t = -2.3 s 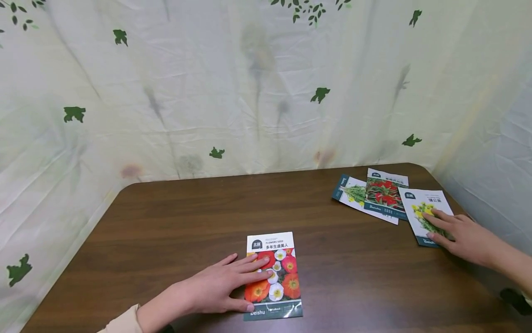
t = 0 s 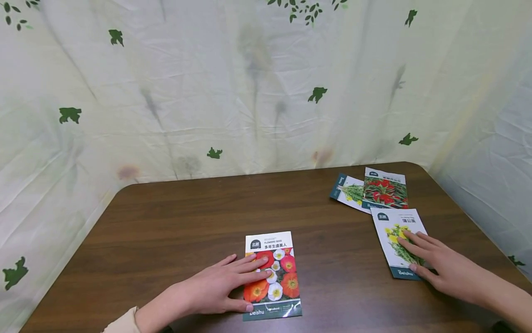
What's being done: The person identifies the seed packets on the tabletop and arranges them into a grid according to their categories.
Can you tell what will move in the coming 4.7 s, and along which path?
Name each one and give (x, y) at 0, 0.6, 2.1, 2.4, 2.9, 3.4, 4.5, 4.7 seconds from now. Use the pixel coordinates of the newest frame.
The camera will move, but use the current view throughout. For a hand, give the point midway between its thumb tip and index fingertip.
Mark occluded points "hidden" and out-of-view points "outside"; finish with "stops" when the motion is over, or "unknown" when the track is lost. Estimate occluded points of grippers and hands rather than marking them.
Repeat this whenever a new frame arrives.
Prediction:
yellow dandelion seed packet: (404, 242) (395, 245) (369, 255) (365, 258) (360, 261) (357, 263) (348, 266) (346, 266)
right hand: (393, 255) (385, 258) (358, 267) (354, 270) (349, 274) (345, 277) (337, 281) (335, 281)

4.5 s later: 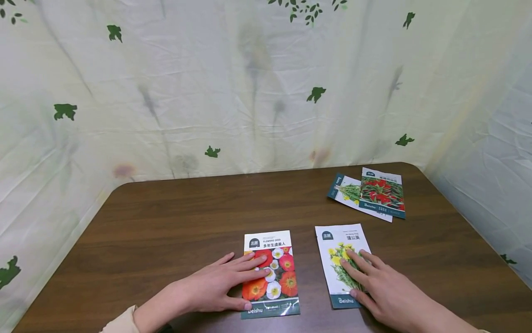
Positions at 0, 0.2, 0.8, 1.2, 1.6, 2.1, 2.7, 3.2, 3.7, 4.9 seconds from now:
yellow dandelion seed packet: (347, 265) (345, 265) (338, 265) stops
right hand: (335, 279) (333, 280) (326, 281) (324, 281) (324, 281) (324, 280) (329, 252) (331, 223) (333, 206) (327, 195)

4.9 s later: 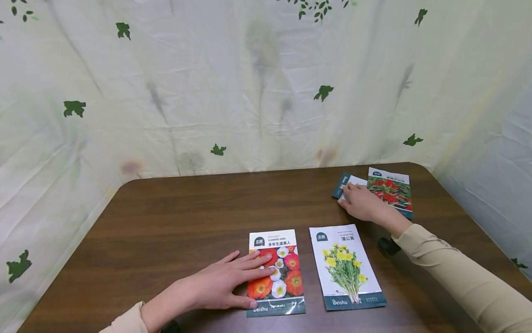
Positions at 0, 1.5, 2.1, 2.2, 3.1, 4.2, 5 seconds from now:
yellow dandelion seed packet: (364, 196) (362, 194) (358, 192) (357, 191) (345, 187) (337, 188) (336, 189)
right hand: (333, 194) (329, 196) (326, 196) (326, 196) (326, 198) (325, 203) (327, 193)

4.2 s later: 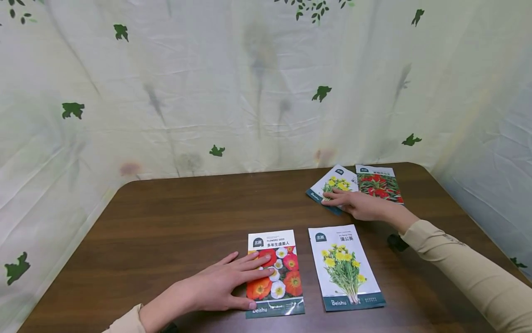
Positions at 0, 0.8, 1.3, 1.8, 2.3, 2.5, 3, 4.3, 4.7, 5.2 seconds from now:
yellow dandelion seed packet: (336, 189) (334, 189) (335, 190) (333, 190) (331, 191) (331, 191) (330, 191) (320, 192) (317, 192) (311, 192)
right hand: (324, 204) (326, 194) (323, 193) unknown

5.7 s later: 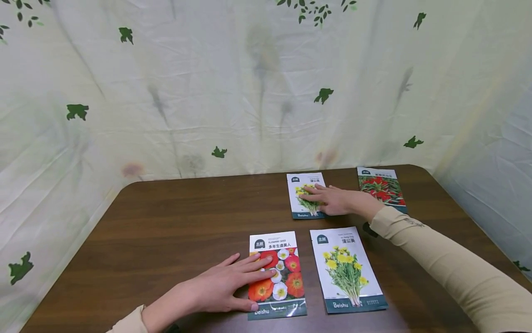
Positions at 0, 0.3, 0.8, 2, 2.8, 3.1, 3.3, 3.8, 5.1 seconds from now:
yellow dandelion seed packet: (308, 195) (305, 195) (299, 197) (282, 198) (273, 199) (272, 199) stops

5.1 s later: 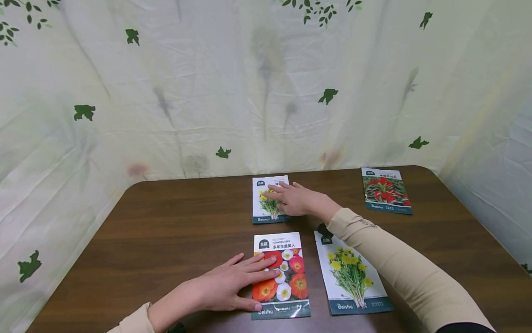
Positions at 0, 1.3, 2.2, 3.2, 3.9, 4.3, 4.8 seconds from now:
right hand: (262, 200) (301, 190) (351, 181) (362, 188) (362, 189) (358, 190) (354, 192)

